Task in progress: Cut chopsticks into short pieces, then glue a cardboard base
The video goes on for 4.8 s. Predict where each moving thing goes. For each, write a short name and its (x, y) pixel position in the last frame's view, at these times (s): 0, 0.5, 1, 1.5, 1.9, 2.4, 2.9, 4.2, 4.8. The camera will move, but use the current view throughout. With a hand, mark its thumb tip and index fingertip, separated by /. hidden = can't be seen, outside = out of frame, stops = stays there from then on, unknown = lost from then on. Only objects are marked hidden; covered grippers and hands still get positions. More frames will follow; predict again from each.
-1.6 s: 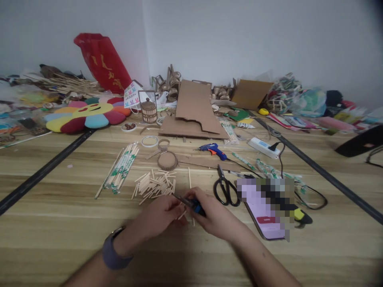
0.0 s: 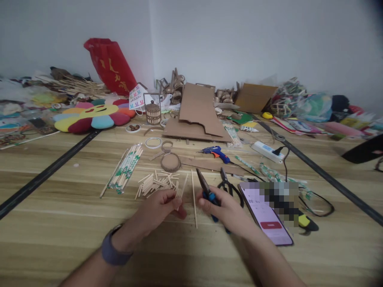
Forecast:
blue-handled pliers: (208, 194) (202, 212) (199, 212) (198, 212) (197, 210) (199, 210) (198, 209) (196, 198) (204, 205)
wooden chopstick: (183, 191) (184, 200) (194, 202) (195, 202) (194, 201) (194, 199) (195, 198) (188, 200) (195, 212)
short chopstick piece: (177, 194) (180, 202) (184, 209) (185, 209) (184, 208) (185, 206) (185, 204) hidden (183, 198)
left hand: (187, 198)/(184, 209) (186, 208)/(186, 218) (191, 216)/(191, 225) (191, 216)/(190, 227) (189, 213)/(186, 224) (192, 209)/(189, 224) (190, 206)/(184, 223) (176, 205)/(183, 204) (193, 201)/(189, 212)
right hand: (195, 201)/(197, 201) (195, 223)/(193, 222) (193, 224)/(194, 227) (191, 223)/(190, 226) (189, 219)/(191, 223) (188, 219)/(189, 223) (188, 220)/(192, 222) (197, 201)/(196, 201) (196, 208)/(196, 211)

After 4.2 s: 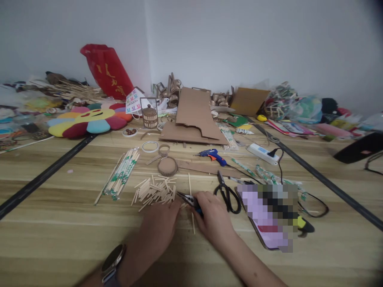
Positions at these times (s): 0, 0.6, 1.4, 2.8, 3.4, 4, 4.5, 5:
blue-handled pliers: (193, 203) (201, 209) (190, 209) (189, 210) (190, 202) (197, 198) (200, 196) (194, 199)
wooden chopstick: (186, 205) (192, 217) (180, 208) hidden hidden hidden hidden hidden
wooden chopstick: (190, 190) (190, 190) (190, 190) (190, 190) (191, 188) (194, 188) (195, 200) (178, 183)
short chopstick piece: hidden (179, 203) hidden hidden hidden hidden (186, 209) hidden
left hand: (173, 210)/(181, 209) (189, 206)/(186, 217) (187, 207)/(187, 214) (178, 198)/(185, 207) (149, 181)/(147, 198) (162, 185)/(167, 182) (192, 210)/(193, 221) (187, 202)/(188, 211)
right hand: (194, 205)/(193, 206) (193, 213)/(193, 216) (182, 222)/(181, 186) (187, 234)/(184, 225) (201, 214)/(196, 201) (211, 204)/(206, 202) (200, 209)/(197, 208) unknown

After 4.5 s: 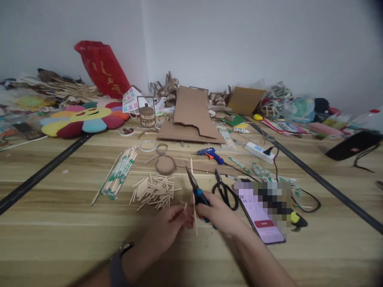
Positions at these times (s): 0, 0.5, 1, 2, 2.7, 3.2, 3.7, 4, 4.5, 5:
blue-handled pliers: (199, 195) (193, 197) (186, 199) (194, 204) (187, 205) (199, 199) (196, 209) (193, 211) (192, 212) (190, 211)
wooden chopstick: (194, 198) (176, 182) (176, 174) (198, 178) (170, 174) (171, 174) (186, 183) (190, 187) (191, 188) (192, 183)
short chopstick piece: (185, 207) hidden hidden hidden hidden (170, 196) (177, 206) (179, 213) (179, 214) (177, 209)
left hand: (190, 208)/(192, 219) (186, 200)/(186, 209) (185, 201)/(186, 208) (189, 214)/(194, 209) (182, 205)/(182, 200) (179, 198)/(178, 199) (184, 211)/(182, 217) (185, 216)/(187, 218) (185, 219)/(188, 223) (180, 215)/(178, 225)

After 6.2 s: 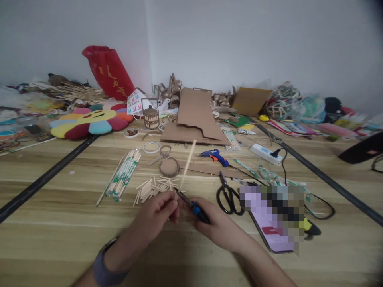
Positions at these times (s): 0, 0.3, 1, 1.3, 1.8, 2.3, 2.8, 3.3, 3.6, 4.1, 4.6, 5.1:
blue-handled pliers: (194, 208) (204, 204) (203, 198) (207, 198) (189, 216) (188, 212) (200, 200) (197, 213) (196, 215) stops
wooden chopstick: (186, 169) (203, 186) (206, 197) (208, 196) (204, 197) (183, 188) (178, 182) (188, 192) (192, 198) stops
short chopstick piece: (176, 197) hidden hidden hidden hidden hidden (175, 197) (180, 207) (183, 211) (183, 211) (184, 212) (181, 211)
left hand: (180, 200)/(177, 211) (181, 206)/(180, 216) (181, 207)/(181, 217) (174, 196)/(180, 192) (182, 222)/(190, 224) (187, 207)/(186, 210) (183, 196)/(182, 205) (185, 208)/(186, 221) (189, 213)/(191, 226) (189, 215)/(191, 228) (189, 217)/(190, 230) (186, 214)/(186, 225)
right hand: (199, 222)/(189, 215) (202, 206)/(195, 197) (197, 202)/(200, 205) (200, 201)/(200, 202) (195, 226)/(181, 200) (186, 220)/(185, 192) (194, 211)/(193, 207) (198, 230)/(196, 228) (197, 231)/(192, 228) (196, 233)/(189, 229) (199, 233)/(195, 231) (197, 229)/(193, 229)

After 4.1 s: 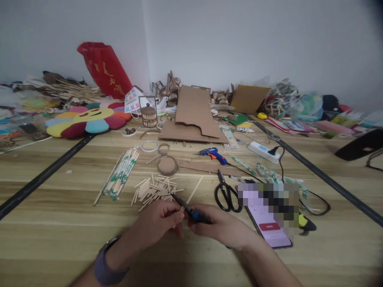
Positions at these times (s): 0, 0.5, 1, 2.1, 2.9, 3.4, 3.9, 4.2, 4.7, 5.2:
blue-handled pliers: (193, 214) (193, 215) (191, 213) (191, 212) (195, 200) (190, 202) (202, 200) (196, 204) (196, 205) (186, 208)
wooden chopstick: (191, 197) (191, 198) (189, 197) (189, 196) (191, 205) (192, 204) (189, 213) (186, 215) (183, 208) (182, 193)
left hand: (187, 213)/(188, 225) (187, 215)/(188, 228) (183, 212)/(184, 223) (182, 209)/(182, 223) (180, 210)/(180, 220) (181, 211)/(182, 219) (186, 200)/(183, 213) (191, 207)/(189, 221) (189, 206)/(186, 219) (188, 207)/(189, 208)
right hand: (194, 231)/(187, 227) (196, 231)/(193, 229) (194, 227)/(191, 227) (194, 226)/(187, 223) (192, 204)/(190, 198) (191, 206)/(190, 202) (195, 205)/(194, 206) (191, 209)/(188, 203) (188, 210)/(186, 193) (183, 217)/(182, 193)

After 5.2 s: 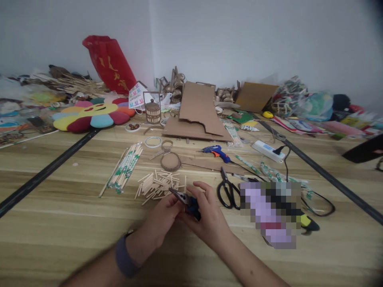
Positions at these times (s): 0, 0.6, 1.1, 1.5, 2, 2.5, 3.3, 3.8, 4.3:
blue-handled pliers: (189, 203) (205, 199) (199, 209) (198, 209) (198, 209) (198, 207) (197, 208) (211, 191) (195, 197)
wooden chopstick: (185, 188) (181, 188) (192, 197) (193, 198) (193, 198) (192, 196) (191, 196) (185, 192) (187, 201)
short chopstick piece: hidden (177, 191) (185, 203) (187, 205) (186, 205) (185, 203) (184, 203) hidden hidden
left hand: (191, 202)/(192, 203) (185, 194)/(184, 199) (191, 207)/(192, 217) (192, 208)/(193, 219) (193, 210)/(192, 221) (191, 204)/(190, 214) (189, 203)/(187, 217) (181, 196)/(178, 209) (174, 205)/(184, 200)
right hand: (186, 211)/(185, 189) (201, 209)/(201, 208) (197, 221)/(196, 218) (199, 222)/(195, 219) (203, 223)/(198, 220) (199, 221)/(194, 219) (197, 220)/(189, 218) (203, 193)/(201, 187) (195, 201)/(194, 200)

